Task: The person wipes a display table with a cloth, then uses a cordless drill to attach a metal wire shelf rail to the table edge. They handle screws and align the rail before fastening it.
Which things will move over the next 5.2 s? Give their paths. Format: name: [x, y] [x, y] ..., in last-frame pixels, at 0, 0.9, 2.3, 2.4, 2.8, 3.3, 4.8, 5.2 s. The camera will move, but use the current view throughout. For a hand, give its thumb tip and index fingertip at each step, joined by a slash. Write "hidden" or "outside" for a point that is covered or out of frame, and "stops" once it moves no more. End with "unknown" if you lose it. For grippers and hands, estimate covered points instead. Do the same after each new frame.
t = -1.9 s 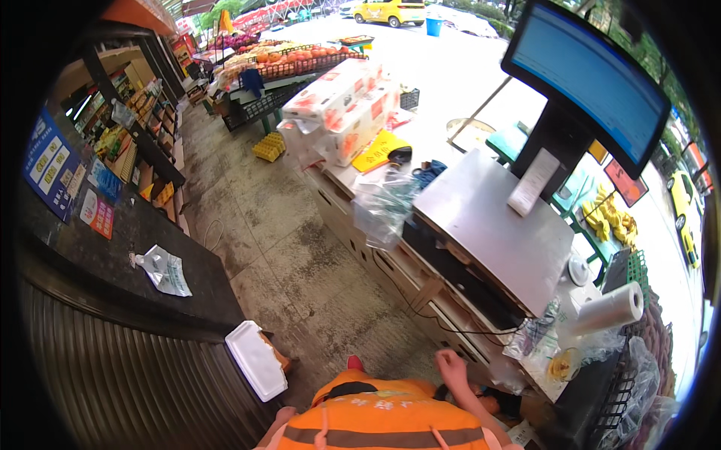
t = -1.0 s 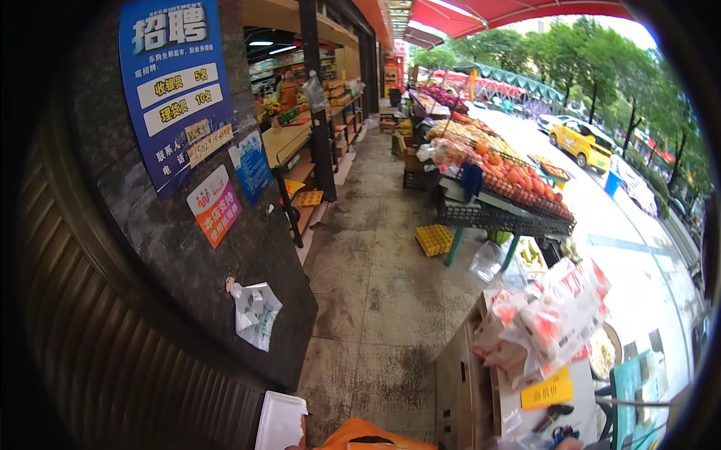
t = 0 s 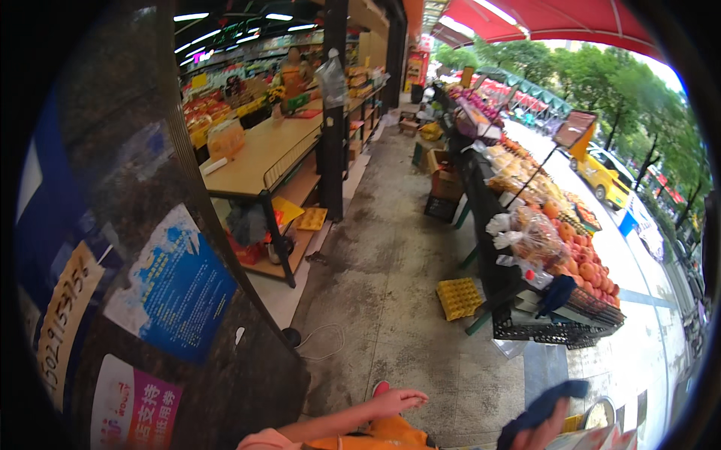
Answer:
blue cloth: [541, 409] [339, 188] [315, 148] [314, 154] [308, 158] [312, 162] [253, 174] [252, 198]
left hand: [415, 398]/[424, 396] [336, 201]/[346, 200] [304, 159]/[310, 162] [299, 158]/[309, 160] [293, 165]/[302, 162] [299, 170]/[308, 167] [233, 165]/[234, 171] [242, 196]/[230, 196]
right hand: [557, 400]/[559, 390] [354, 196]/[348, 194] [317, 143]/[312, 144] [327, 118]/[325, 116] [379, 70]/[384, 70] [388, 72]/[389, 71] [300, 133]/[296, 133] [295, 151]/[295, 149]

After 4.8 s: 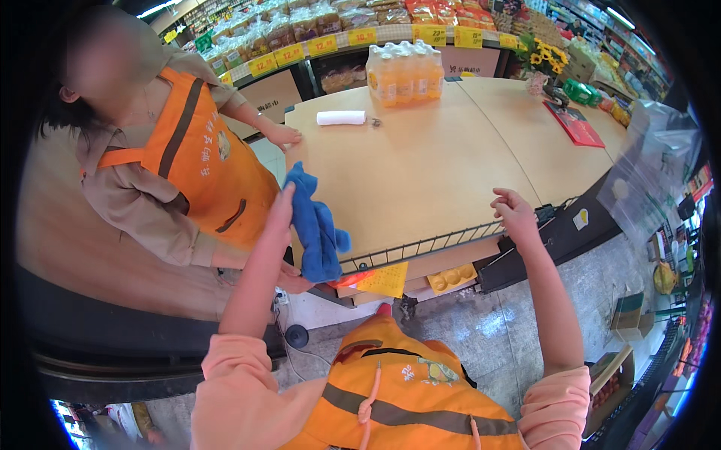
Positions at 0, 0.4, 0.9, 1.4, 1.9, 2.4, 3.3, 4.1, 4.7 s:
blue cloth: [315, 228] [333, 230] [444, 232] [414, 166] [414, 166] [414, 166] [414, 166] [415, 158] [277, 182]
white roll of bags: [341, 118] [341, 118] [341, 118] [338, 128] [437, 179] [542, 339] hidden hidden hidden
left hand: [290, 184]/[303, 186] [335, 205]/[319, 190] [458, 217]/[463, 199] [341, 135]/[338, 130] [409, 183]/[427, 169] [477, 265]/[506, 256] [474, 289]/[477, 283] [436, 172]/[426, 153] [269, 163]/[266, 159]
right hand: [497, 206]/[494, 191] [473, 212]/[481, 206] [479, 222]/[484, 215] [479, 224]/[483, 217] [474, 185]/[473, 186] [517, 368]/[537, 356] outside [478, 213]/[484, 202] [477, 218]/[480, 211]

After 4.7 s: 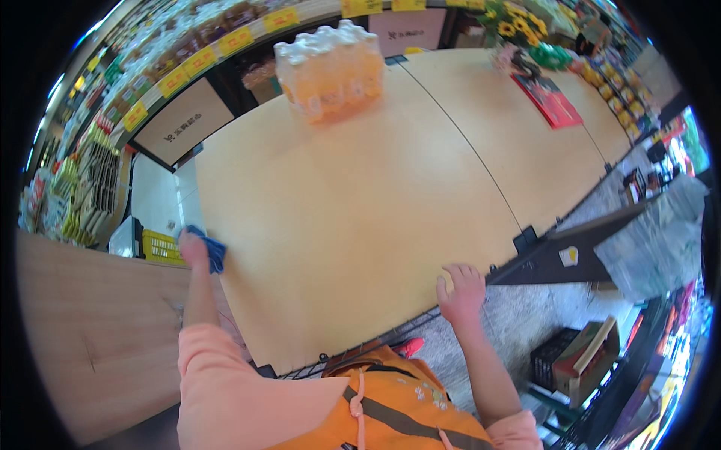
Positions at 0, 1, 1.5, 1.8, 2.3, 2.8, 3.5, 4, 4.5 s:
blue cloth: [207, 249] [469, 246] [205, 322] [390, 243] [365, 214] [512, 156] [408, 79] [396, 70] [395, 165]
left hand: [191, 230]/[188, 224] [476, 265]/[494, 250] [214, 311]/[226, 304] [353, 229]/[363, 215] [330, 207]/[319, 193] [335, 209]/[320, 194] [338, 215]/[323, 198] [339, 217]/[324, 200] [336, 209]/[323, 195]
right hand: [443, 280]/[447, 269] [441, 282]/[444, 275] [436, 277]/[443, 266] [368, 266]/[373, 238] [366, 237]/[352, 230] [530, 151]/[534, 149] [417, 71]/[424, 69] [397, 86]/[393, 74] [387, 187]/[383, 172]

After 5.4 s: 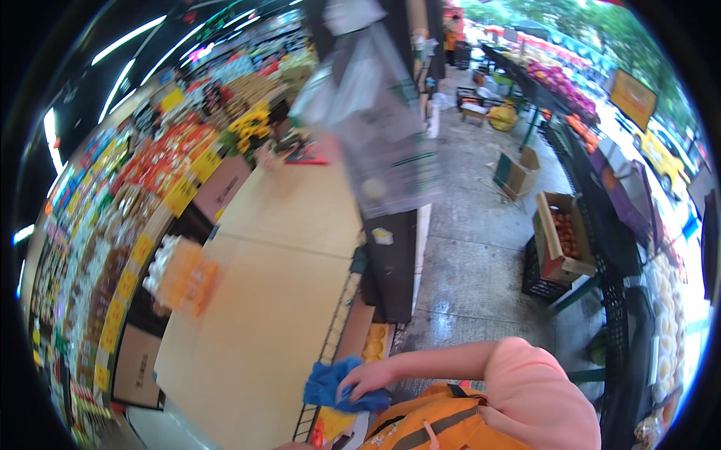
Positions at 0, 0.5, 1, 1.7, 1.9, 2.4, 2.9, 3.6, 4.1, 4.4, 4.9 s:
blue cloth: [341, 385] [549, 327] [525, 243] [422, 115] [390, 102] [360, 151] [363, 120] stops
left hand: outside [508, 328]/[511, 324] [517, 237]/[522, 235] [413, 107]/[410, 106] [383, 88]/[379, 86] [369, 140]/[357, 137] [371, 114]/[363, 112] stops
right hand: [357, 404]/[344, 403] [542, 326]/[539, 320] [530, 245]/[524, 243] [501, 153]/[497, 152] [483, 134]/[479, 134] [453, 110]/[450, 111] [375, 85]/[377, 89] [332, 105]/[334, 107] [329, 105]/[331, 108] [331, 102]/[334, 103] [328, 92]/[330, 93]

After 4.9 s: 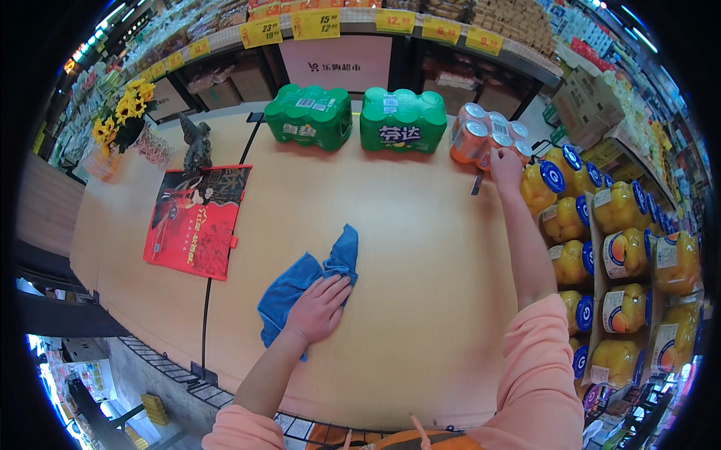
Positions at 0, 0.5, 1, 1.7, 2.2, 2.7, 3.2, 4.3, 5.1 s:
six-pack of orange cans: [490, 138] [488, 140] [493, 142] [502, 135] [499, 154] stops
slim utility knife: [478, 183] [478, 183] [478, 183] [480, 158] [418, 275] [405, 287] [367, 432] outside hidden
left hand: [340, 308]/[350, 287] [339, 308]/[350, 288] [339, 310]/[349, 288] [493, 186]/[488, 170] [404, 272]/[416, 255] [347, 338]/[356, 325] [360, 445]/[374, 430] outside outside/[360, 449]
right hand: [491, 144]/[495, 149] [464, 138]/[473, 107] [466, 118]/[476, 110] [505, 106]/[511, 105] [477, 150]/[482, 137] [427, 285]/[427, 281] [381, 433]/[374, 429] outside outside

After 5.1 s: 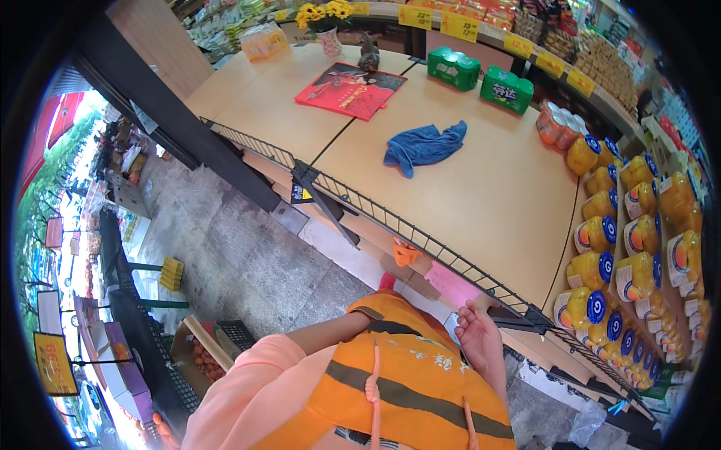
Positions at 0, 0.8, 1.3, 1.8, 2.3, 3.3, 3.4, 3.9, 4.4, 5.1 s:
blue cloth: [424, 146] [423, 152] [502, 183] [489, 224] [508, 205] stops
flat red and black gift bag: [350, 91] [350, 91] [354, 93] [351, 94] [465, 117] [653, 400] hidden [699, 284] hidden hidden
left hand: [382, 331]/[381, 329] [306, 205]/[315, 200] [346, 128]/[351, 106] [341, 112]/[350, 104] [385, 67]/[394, 56] [446, 213]/[449, 211] [440, 219]/[445, 214] [434, 217]/[437, 210] [432, 215]/[435, 209] [439, 206]/[441, 198]
right hand: [478, 310]/[470, 305] [397, 145]/[418, 137] [492, 179]/[495, 174] [466, 222]/[480, 207] [500, 192]/[548, 166] outside unknown

